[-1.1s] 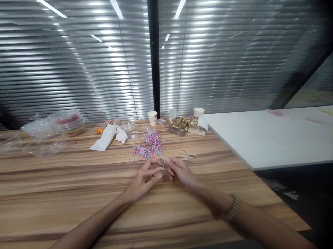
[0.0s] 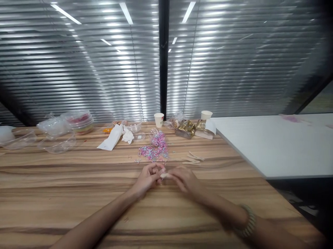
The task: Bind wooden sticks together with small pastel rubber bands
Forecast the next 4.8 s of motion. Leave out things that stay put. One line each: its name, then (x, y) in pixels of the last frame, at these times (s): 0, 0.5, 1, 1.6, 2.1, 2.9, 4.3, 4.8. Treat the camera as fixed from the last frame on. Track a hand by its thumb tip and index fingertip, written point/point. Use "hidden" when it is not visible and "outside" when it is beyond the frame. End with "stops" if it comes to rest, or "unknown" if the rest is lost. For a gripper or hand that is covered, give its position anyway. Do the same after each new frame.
bundle of wooden sticks: (165, 176) (164, 178) (180, 157) (173, 171) (178, 161) (175, 174) (176, 170) (168, 166)
small pale blue rubber band: hidden hidden hidden hidden (136, 157) (165, 172) (168, 176) (159, 169)
left hand: (167, 171)/(165, 170) (165, 172)/(164, 166) (166, 173)/(164, 162) (169, 178)/(170, 176) (134, 155)/(135, 155) (163, 173)/(163, 172) (168, 176)/(169, 184) (162, 172)/(163, 166)
right hand: (170, 177)/(166, 179) (169, 180)/(168, 180) (179, 160)/(180, 167) (167, 177)/(167, 179) (178, 164)/(175, 168) (168, 175)/(167, 174) (169, 175)/(170, 165) (171, 170)/(165, 164)

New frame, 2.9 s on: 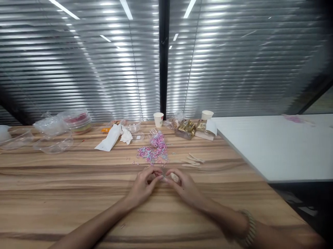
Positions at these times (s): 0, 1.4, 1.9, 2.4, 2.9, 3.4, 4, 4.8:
bundle of wooden sticks: (174, 177) (175, 173) (167, 168) (163, 181) (163, 182) (167, 171) (166, 179) (164, 179)
small pale blue rubber band: (164, 175) (167, 179) (158, 171) (161, 175) (162, 178) (169, 178) (165, 178) (165, 179)
left hand: (162, 177)/(162, 175) (167, 180)/(168, 188) (161, 175)/(162, 169) (163, 181)/(166, 180) (167, 184)/(167, 187) (169, 188)/(170, 190) (165, 179)/(166, 184) (162, 174)/(166, 175)
right hand: (168, 179)/(166, 176) (168, 179)/(170, 167) (171, 173)/(164, 166) (168, 181)/(165, 186) (169, 182)/(164, 185) (170, 172)/(170, 180) (171, 184)/(168, 182) (173, 182)/(166, 178)

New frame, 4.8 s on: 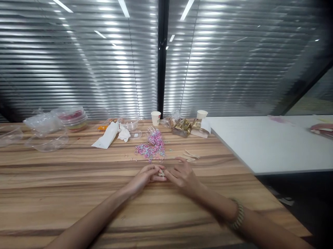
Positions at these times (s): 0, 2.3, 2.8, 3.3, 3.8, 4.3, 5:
bunch of wooden sticks: hidden hidden hidden (168, 175) (157, 177) stops
left hand: (160, 169)/(163, 170) (119, 144)/(117, 144) (119, 145)/(118, 145) (131, 156)/(134, 142) (144, 169)/(152, 156) (133, 161)/(134, 154) (134, 161)/(133, 160)

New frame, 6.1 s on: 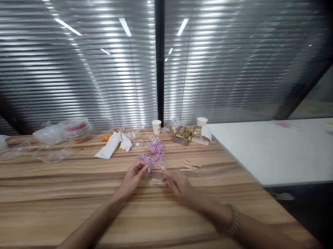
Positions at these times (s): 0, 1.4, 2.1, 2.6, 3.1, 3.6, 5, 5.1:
bunch of wooden sticks: (164, 170) (167, 169) (166, 168) (164, 172) (168, 167) (165, 169) (160, 177) (161, 175)
small pink rubber band: (148, 167) (161, 178) (161, 180) (162, 181) (163, 180) (161, 179) (152, 174) (146, 167)
left hand: (149, 166)/(148, 170) (161, 179)/(163, 181) (161, 181)/(161, 184) (161, 181)/(161, 184) (159, 185)/(162, 188) (163, 182)/(161, 192) (155, 178)/(156, 165) (151, 171)/(150, 162)
right hand: (169, 180)/(160, 173) (165, 181)/(164, 180) (165, 180)/(166, 179) (163, 182)/(165, 183) (168, 173)/(166, 176) (165, 177)/(165, 179) (165, 180)/(162, 183) (166, 177)/(162, 178)

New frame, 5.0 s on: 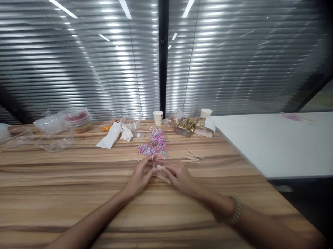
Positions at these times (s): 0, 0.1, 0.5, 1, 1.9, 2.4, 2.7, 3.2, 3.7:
bunch of wooden sticks: (161, 168) (161, 166) (157, 173) (162, 169) (164, 162) (164, 163) (158, 177) (163, 163) (159, 175)
small pink rubber band: (153, 165) (147, 158) (147, 158) (154, 165) (161, 165) (161, 167) (157, 173) (162, 167) (157, 171)
left hand: (156, 168)/(156, 156) (151, 162)/(151, 153) (151, 160)/(149, 153) (156, 169)/(157, 157) (159, 168)/(159, 172) (160, 169)/(158, 177) (157, 167)/(153, 175) (162, 167)/(161, 176) (155, 160)/(158, 170)
right hand: (165, 171)/(162, 173) (166, 168)/(162, 169) (159, 177)/(160, 175) (166, 172)/(164, 173) (169, 164)/(167, 170) (168, 166)/(166, 170) (165, 179)/(162, 176) (168, 167)/(166, 170) (167, 175)/(162, 173)

